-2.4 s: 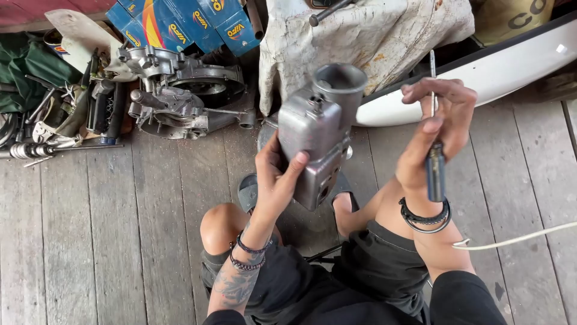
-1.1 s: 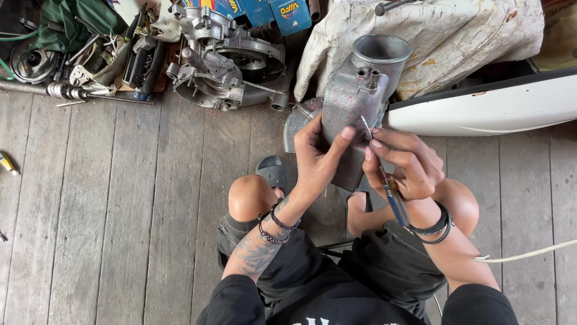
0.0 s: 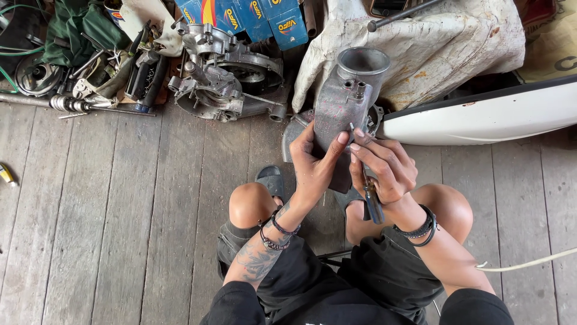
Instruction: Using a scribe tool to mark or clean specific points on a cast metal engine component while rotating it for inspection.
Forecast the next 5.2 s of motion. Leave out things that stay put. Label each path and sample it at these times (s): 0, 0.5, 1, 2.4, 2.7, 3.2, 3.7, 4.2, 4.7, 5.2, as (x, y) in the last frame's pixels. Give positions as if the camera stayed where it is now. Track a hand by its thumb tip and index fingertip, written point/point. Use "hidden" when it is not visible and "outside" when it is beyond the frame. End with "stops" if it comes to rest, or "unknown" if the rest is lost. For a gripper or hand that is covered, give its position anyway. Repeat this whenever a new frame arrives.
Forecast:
cast metal intake housing: (347, 113) (344, 113) (341, 113) (343, 116) (340, 119) (351, 128) (351, 128) (351, 127) (351, 127) (358, 128)
blue-handled screwdriver: (365, 176) (366, 181) (371, 190) (379, 192) (395, 176) (419, 146) (423, 131) (423, 132) (427, 134) (434, 137)
left hand: (348, 133)/(335, 143) (343, 131)/(331, 142) (340, 129)/(329, 141) (347, 134)/(329, 139) (346, 133)/(328, 135) (351, 146)/(335, 132) (352, 147)/(335, 133) (351, 146)/(338, 131) (348, 150)/(335, 133) (339, 136)/(340, 137)
right hand: (353, 150)/(350, 146) (352, 154)/(344, 150) (351, 155)/(343, 156) (354, 158)/(344, 157) (362, 153)/(364, 140) (376, 150)/(380, 145) (406, 131)/(388, 139) (402, 134)/(386, 142) (404, 138)/(386, 144) (416, 138)/(395, 145)

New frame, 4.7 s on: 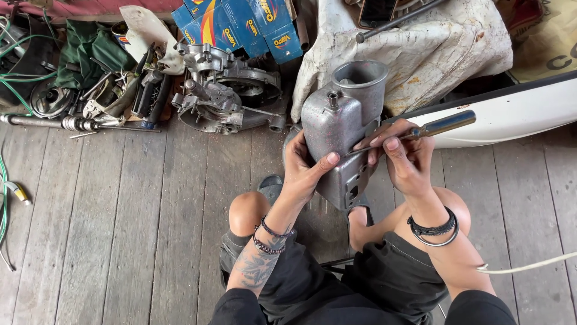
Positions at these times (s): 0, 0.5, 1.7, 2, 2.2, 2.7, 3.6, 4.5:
cast metal intake housing: (340, 132) (345, 132) (367, 140) (366, 138) (370, 139) (361, 140) stops
blue-handled screwdriver: (410, 135) (416, 137) (441, 175) (425, 190) (445, 187) (430, 208) (432, 186) (421, 225)
left hand: (338, 154)/(326, 139) (327, 140)/(329, 142) (336, 164)/(340, 154) (336, 164)/(342, 151) (337, 168)/(339, 160) (328, 160)/(339, 151) stops
right hand: (388, 140)/(373, 146) (399, 139)/(382, 146) (424, 172)/(414, 176) (399, 181)/(403, 178) (431, 181)/(425, 179) (384, 191)/(400, 199) (414, 175)/(414, 175) (394, 219)/(399, 206)

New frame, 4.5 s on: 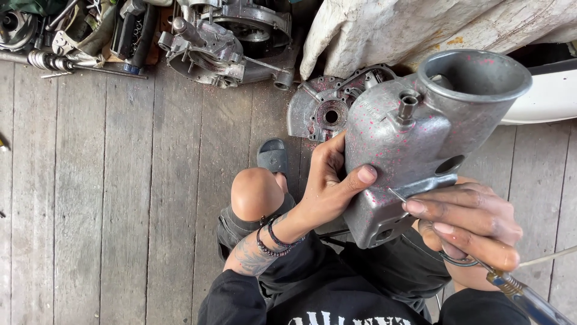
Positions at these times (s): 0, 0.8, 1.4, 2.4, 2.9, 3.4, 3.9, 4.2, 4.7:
cast metal intake housing: (412, 143) (414, 144) (416, 144) (433, 147) (431, 137) (433, 142) (432, 138) (437, 143) (438, 146)
blue-handled screwdriver: (478, 262) (508, 247) (506, 236) (519, 223) (511, 191) (516, 201) (509, 195) (518, 205) (515, 208)
left hand: (369, 171)/(376, 151) (367, 171)/(375, 154) (370, 173)/(376, 154) (382, 201)/(383, 163) (386, 188)/(373, 167) (382, 189)/(379, 161) (381, 187)/(377, 158) (385, 196)/(379, 164) (387, 199)/(381, 160)
right hand: (439, 245)/(450, 230) (456, 226)/(471, 220) (455, 213)/(477, 211) (494, 220)/(488, 210) (479, 196)/(465, 191) (505, 209)/(481, 194) (486, 201)/(470, 189) (505, 209)/(482, 197) (497, 212)/(478, 199)

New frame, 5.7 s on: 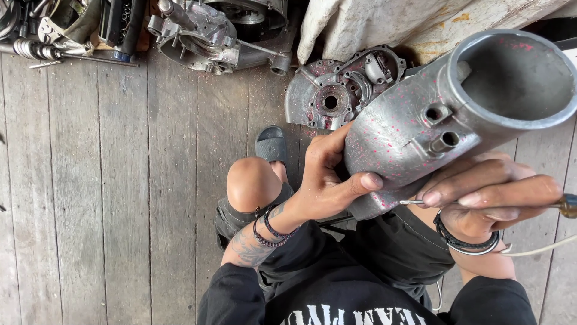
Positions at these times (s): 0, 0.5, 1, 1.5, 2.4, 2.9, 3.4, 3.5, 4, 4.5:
cast metal intake housing: (436, 126) (429, 115) (397, 92) (341, 110) (318, 148) (313, 149) (314, 151) (316, 147) (315, 148) (310, 161)
blue-handled screwdriver: (527, 204) (527, 186) (511, 231) (445, 238) (437, 239) (439, 241) (441, 244) (440, 243) (448, 238) (447, 238)
left hand: (376, 181)/(379, 140) (381, 172)/(381, 139) (389, 172)/(360, 130) (383, 184)/(332, 168) (371, 184)/(379, 191) (369, 166)/(397, 173) (370, 188)/(379, 181) (373, 188)/(383, 180) (366, 179)/(379, 172) (380, 213)/(367, 188)
right hand: (482, 222)/(483, 197) (514, 197)/(485, 180) (468, 215)/(476, 202) (408, 206)/(431, 207) (410, 218)/(439, 227) (409, 219)/(436, 231) (409, 222)/(437, 234) (413, 220)/(440, 232) (423, 214)/(455, 228) (418, 215)/(450, 228)

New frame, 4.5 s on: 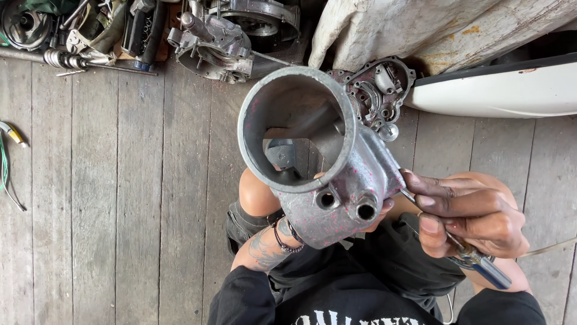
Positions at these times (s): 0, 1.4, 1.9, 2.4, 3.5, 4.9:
cast metal intake housing: (320, 165) (352, 110) (343, 104) (358, 152) (361, 184) (318, 151)
blue-handled screwdriver: (455, 240) (428, 219) (488, 209) (473, 190) (476, 193) (456, 247)
left hand: (389, 217)/(376, 192) (325, 153)/(308, 122) (323, 156)/(311, 125) (331, 154)/(333, 156) (386, 198)/(391, 184) (362, 176)/(381, 191)
right hand: (426, 217)/(458, 231) (416, 212)/(404, 172) (436, 198)/(455, 182) (423, 188)/(421, 162) (423, 183)/(434, 191) (411, 212)/(430, 218)

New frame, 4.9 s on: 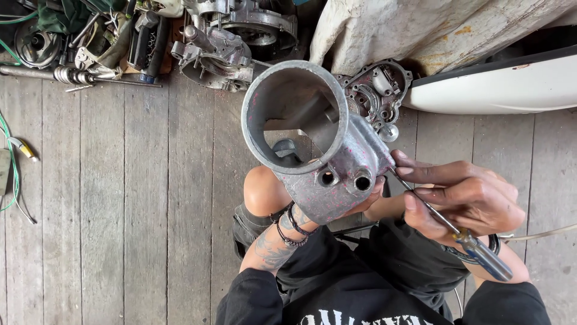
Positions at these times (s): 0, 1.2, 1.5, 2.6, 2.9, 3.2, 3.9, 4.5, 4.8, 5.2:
cast metal intake housing: (317, 149) (314, 146) (310, 139) (304, 107) (305, 102) (307, 100) (315, 101) (314, 102) (314, 106) (314, 112)
blue-handled screwdriver: (451, 227) (432, 221) (432, 218) (413, 211) (414, 208) (414, 207) (418, 204) (415, 210) (421, 209) (432, 210)
left hand: (362, 171)/(380, 184) (364, 165)/(376, 168) (362, 163)/(371, 162) (349, 152)/(301, 136) (356, 144)/(306, 130) (351, 143)/(310, 129) (358, 143)/(321, 132) (352, 148)/(322, 139) (337, 163)/(322, 150) (369, 157)/(338, 164)
right hand: (406, 197)/(425, 201) (398, 188)/(423, 197) (391, 184)/(418, 199) (373, 171)/(383, 185) (373, 169)/(383, 182) (370, 168)/(382, 181) (378, 163)/(393, 174) (373, 168)/(386, 180) (378, 170)/(393, 180) (396, 177)/(416, 185)

